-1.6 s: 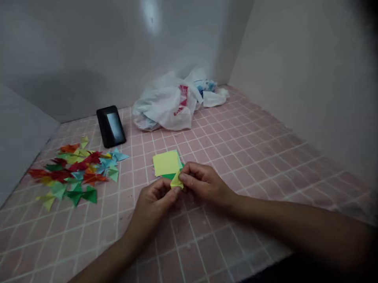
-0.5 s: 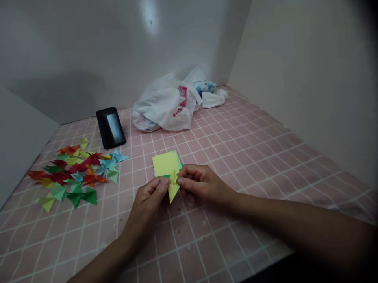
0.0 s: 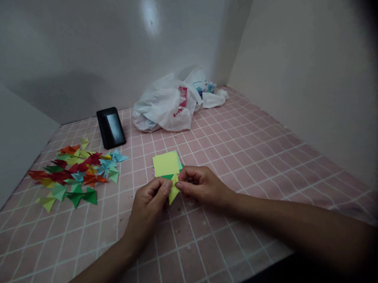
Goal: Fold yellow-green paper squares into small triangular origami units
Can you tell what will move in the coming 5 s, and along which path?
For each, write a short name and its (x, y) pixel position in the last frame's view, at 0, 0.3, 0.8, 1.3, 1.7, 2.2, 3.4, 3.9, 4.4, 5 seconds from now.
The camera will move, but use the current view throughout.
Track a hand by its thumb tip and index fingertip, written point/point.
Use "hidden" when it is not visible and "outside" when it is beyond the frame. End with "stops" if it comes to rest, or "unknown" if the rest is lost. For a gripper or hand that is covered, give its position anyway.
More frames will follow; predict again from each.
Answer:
folded yellow-green origami paper: (174, 189) (174, 191) (175, 193) (175, 192) (175, 194) (176, 194) (174, 196) (175, 196) (176, 198) (172, 195)
left hand: (173, 180)/(172, 195) (175, 181)/(174, 193) (176, 182)/(176, 194) (175, 182)/(174, 195) (177, 182)/(176, 195) (177, 184)/(177, 194) (176, 182)/(177, 192) (176, 183)/(177, 193) (178, 184)/(177, 194) (175, 181)/(174, 187)

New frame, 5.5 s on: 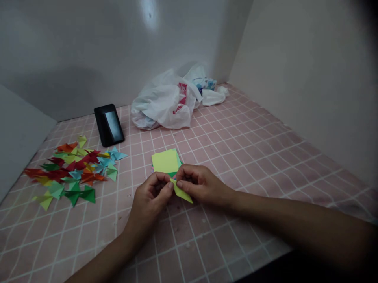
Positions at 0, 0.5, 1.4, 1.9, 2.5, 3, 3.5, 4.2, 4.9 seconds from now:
folded yellow-green origami paper: (181, 191) (180, 190) (178, 187) (177, 187) (182, 189) (181, 192) (180, 191) (175, 188) (171, 184)
left hand: (176, 183)/(173, 185) (174, 182)/(172, 186) (174, 182)/(172, 184) (174, 177)/(176, 184) (174, 180)/(175, 186) (173, 182)/(174, 189) (172, 182)/(172, 189) (168, 179)/(169, 187) (165, 176)/(164, 183)
right hand: (175, 186)/(179, 187) (177, 184)/(176, 184) (179, 183)/(176, 189) (179, 182)/(175, 188) (175, 178)/(180, 187) (173, 185)/(181, 188) (173, 180)/(182, 188) (170, 184)/(180, 189) (174, 177)/(181, 192)

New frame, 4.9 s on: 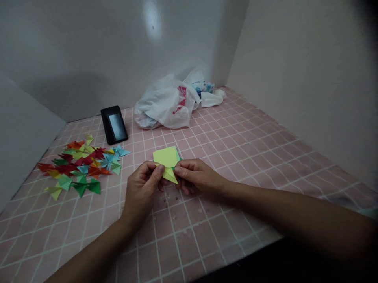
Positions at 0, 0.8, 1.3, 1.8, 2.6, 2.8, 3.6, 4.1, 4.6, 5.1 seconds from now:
left hand: (164, 167)/(164, 173) (169, 169)/(165, 173) (165, 167)/(163, 174) (169, 168)/(164, 175) (168, 166)/(164, 168) (168, 166)/(164, 168) (172, 171)/(167, 166) (173, 172)/(170, 171) (173, 173)/(170, 173) (172, 171)/(171, 176)
right hand: (172, 168)/(178, 182) (172, 173)/(179, 182) (171, 176)/(179, 182) (170, 177)/(181, 184) (172, 168)/(176, 177) (171, 174)/(177, 180) (172, 171)/(178, 174) (172, 170)/(178, 176) (173, 169)/(178, 174) (173, 171)/(179, 178)

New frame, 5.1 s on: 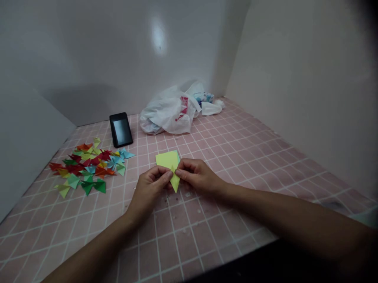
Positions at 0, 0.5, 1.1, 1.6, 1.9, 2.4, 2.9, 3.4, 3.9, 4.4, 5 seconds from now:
folded yellow-green origami paper: (175, 179) (176, 181) (176, 184) (178, 191) (177, 188) (173, 184) (170, 178) (170, 176) (169, 175) (170, 175) (172, 177)
left hand: (174, 172)/(173, 177) (175, 173)/(174, 178) (177, 174)/(176, 180) (183, 181)/(179, 187) (181, 179)/(177, 185) (173, 173)/(171, 177) (169, 170)/(168, 174) (167, 169)/(165, 172) (171, 168)/(166, 177) (174, 171)/(171, 179) (171, 169)/(171, 177)
right hand: (175, 172)/(180, 178) (175, 170)/(178, 175) (175, 172)/(180, 177) (172, 175)/(181, 180) (175, 168)/(183, 181) (170, 177)/(179, 187) (170, 181)/(178, 185) (171, 183)/(179, 186) (172, 183)/(181, 185) (172, 182)/(183, 185) (174, 175)/(183, 182)

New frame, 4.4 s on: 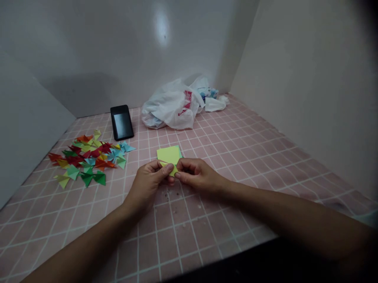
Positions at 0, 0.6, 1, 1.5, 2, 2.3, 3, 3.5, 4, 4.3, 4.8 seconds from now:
folded yellow-green origami paper: (171, 169) (174, 171) (176, 173) (175, 177) (176, 161) (176, 165) (178, 161) (177, 162) (178, 164) (177, 164) (174, 161)
left hand: (176, 165)/(172, 173) (173, 163)/(172, 171) (175, 166)/(175, 173) (175, 167)/(174, 175) (180, 169)/(175, 173) (182, 170)/(174, 170) (176, 169)/(167, 160) (174, 169)/(172, 169) (176, 169)/(172, 170) (175, 168)/(169, 168) (171, 164)/(165, 153)
right hand: (174, 176)/(185, 179) (176, 169)/(184, 176) (175, 168)/(180, 172) (175, 172)/(182, 176) (178, 166)/(185, 170) (175, 171)/(181, 172) (178, 166)/(180, 169) (177, 166)/(180, 168) (177, 165)/(182, 172) stops

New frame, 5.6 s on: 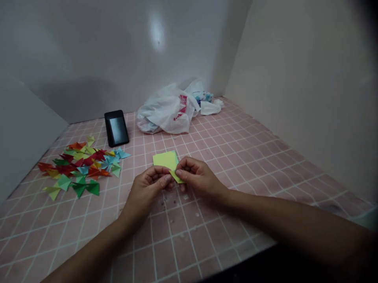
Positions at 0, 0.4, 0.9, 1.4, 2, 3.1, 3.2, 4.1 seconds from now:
folded yellow-green origami paper: (176, 175) (176, 179) (178, 184) (178, 185) (170, 178) (166, 173) (169, 175) (171, 173)
left hand: (173, 175)/(171, 174) (173, 175)/(173, 178) (173, 177)/(172, 181) (174, 177)/(172, 181) (167, 171)/(165, 178) (173, 173)/(170, 179) (170, 172)/(169, 182) (169, 173)/(167, 174)
right hand: (173, 172)/(179, 174) (172, 173)/(177, 176) (172, 174)/(177, 180) (173, 175)/(177, 181) (169, 179)/(174, 180) (172, 176)/(178, 183) (172, 177)/(179, 184) (172, 172)/(176, 172)

